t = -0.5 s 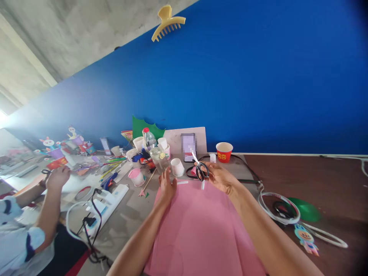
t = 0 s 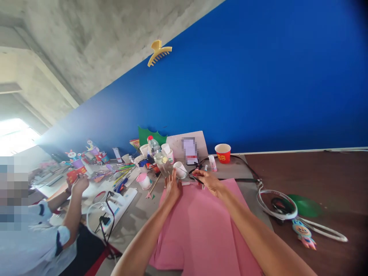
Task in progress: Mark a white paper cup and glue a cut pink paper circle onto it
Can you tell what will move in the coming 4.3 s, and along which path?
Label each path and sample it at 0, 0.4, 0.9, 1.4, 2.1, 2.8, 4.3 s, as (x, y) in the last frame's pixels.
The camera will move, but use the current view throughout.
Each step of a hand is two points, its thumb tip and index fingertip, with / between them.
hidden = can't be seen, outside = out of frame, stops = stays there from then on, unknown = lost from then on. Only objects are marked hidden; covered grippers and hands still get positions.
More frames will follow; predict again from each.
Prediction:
left hand: (178, 182)/(176, 170) (178, 182)/(175, 171) (179, 180)/(174, 171) (180, 176)/(175, 169) (177, 167)/(175, 163) (173, 167)/(181, 163) (178, 167)/(176, 163)
right hand: (194, 176)/(192, 174) (194, 179)/(190, 174) (197, 173)/(194, 166) (196, 174)/(193, 168) (195, 173)/(192, 170) (193, 180)/(191, 172) (201, 176)/(198, 168)

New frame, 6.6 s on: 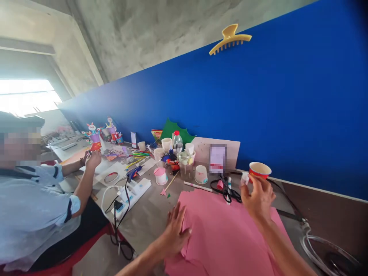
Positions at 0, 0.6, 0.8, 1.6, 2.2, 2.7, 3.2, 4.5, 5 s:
short white paper cup: (201, 175) (201, 175) (201, 175) (201, 175) (201, 175) (201, 175) hidden (224, 207) (224, 210)
red paper cup: (259, 172) (258, 175) (260, 174) (199, 202) (198, 223) (204, 232) (205, 232) (212, 234) (209, 239)
left hand: (186, 231)/(185, 207) (192, 255)/(192, 218) (190, 248)/(188, 216) (193, 214)/(192, 184) (200, 232)/(196, 206) (205, 253)/(207, 219) (206, 256)/(207, 220) (216, 255)/(217, 218) (211, 262)/(215, 225)
right hand: (247, 185)/(248, 176) (267, 175)/(260, 168) (266, 177)/(260, 178) (203, 210)/(202, 206) (222, 199)/(221, 198) (207, 179)/(210, 173) unknown

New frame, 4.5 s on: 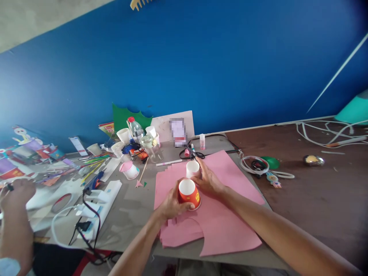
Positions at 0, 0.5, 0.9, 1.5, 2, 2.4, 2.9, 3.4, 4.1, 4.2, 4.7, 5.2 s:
short white paper cup: (193, 169) (192, 170) (193, 170) (189, 171) (172, 178) stops
red paper cup: (189, 194) (188, 199) (183, 194) (161, 176) (160, 177) (162, 178) (162, 177) (172, 178) (168, 181) stops
pink paper sheet with curved cutout: (213, 209) (213, 209) (213, 209) (213, 209) (200, 206) (202, 211) (203, 209) (204, 207) (197, 216) (196, 216) (194, 208) (184, 216)
left hand: (195, 206)/(190, 180) (193, 214)/(190, 186) (188, 204)/(183, 183) (161, 177)/(160, 172) (161, 175)/(159, 172) (162, 176)/(161, 174) (160, 176)/(161, 173) (172, 181)/(172, 171) (170, 181)/(169, 173) (170, 182)/(169, 174) (169, 179)/(168, 173) (167, 180)/(165, 170)
right hand: (193, 177)/(194, 157) (193, 177)/(194, 159) (193, 175)/(195, 159) (195, 173)/(204, 155) (201, 200)/(202, 181) (222, 183)/(228, 168) (224, 181)/(228, 168) (226, 183)/(228, 169) (224, 195)/(225, 180) (225, 194)/(227, 179) (229, 191)/(231, 177) (197, 235)/(185, 213)

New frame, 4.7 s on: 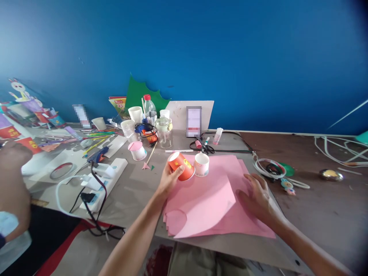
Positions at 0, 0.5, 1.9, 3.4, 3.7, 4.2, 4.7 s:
red paper cup: (181, 166) (179, 165) (183, 168) (174, 161) (179, 163) (182, 165) (182, 165)
pink paper sheet with curved cutout: (202, 198) (199, 204) (227, 188) (223, 192) (224, 193) stops
left hand: (183, 165)/(180, 159) (182, 166)/(178, 156) (187, 171)/(182, 158) (175, 163)/(171, 152) (179, 166)/(175, 153) (183, 168)/(178, 154) (183, 168)/(178, 154)
right hand: (240, 188)/(243, 175) (211, 225)/(196, 201) (243, 170)/(232, 160) (199, 218)/(191, 193) (217, 226)/(200, 204) (228, 234)/(205, 206) (229, 201)/(218, 206)

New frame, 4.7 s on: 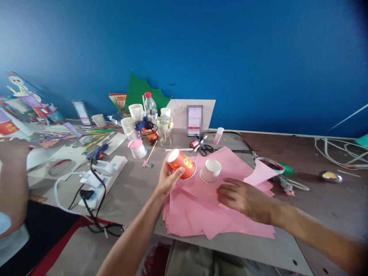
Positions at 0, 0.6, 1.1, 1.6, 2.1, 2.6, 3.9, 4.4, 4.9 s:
short white paper cup: (211, 172) (211, 172) (211, 172) (211, 166) (216, 164) (214, 164) (199, 164) stops
red paper cup: (182, 164) (184, 165) (183, 165) (197, 181) (201, 189) (202, 193) stops
pink paper sheet with curved cutout: (227, 192) (228, 191) (226, 176) stops
left hand: (183, 167)/(178, 152) (186, 169)/(181, 154) (185, 168)/(180, 155) (201, 188)/(198, 169) (204, 203)/(201, 176) (204, 209)/(202, 178) (206, 209)/(207, 182) (194, 192)/(201, 180) (190, 186)/(199, 181)
right hand: (229, 200)/(217, 205) (222, 191)/(221, 173) (216, 181)/(207, 158) (204, 177)/(209, 154) (209, 173)/(211, 154) (209, 172)/(213, 153) (202, 205)/(199, 172) (205, 203)/(205, 169) (204, 203)/(200, 177)

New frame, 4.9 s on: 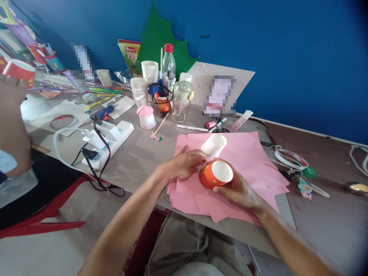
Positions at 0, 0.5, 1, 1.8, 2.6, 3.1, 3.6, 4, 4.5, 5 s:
left hand: (199, 167)/(211, 163) (202, 164)/(210, 163) (203, 163)/(210, 163) (202, 163)/(211, 164) (200, 164)/(210, 164) (199, 164)/(209, 164) (197, 165)/(208, 164) (197, 164)/(208, 164) (199, 165)/(210, 164) (197, 157)/(205, 156)

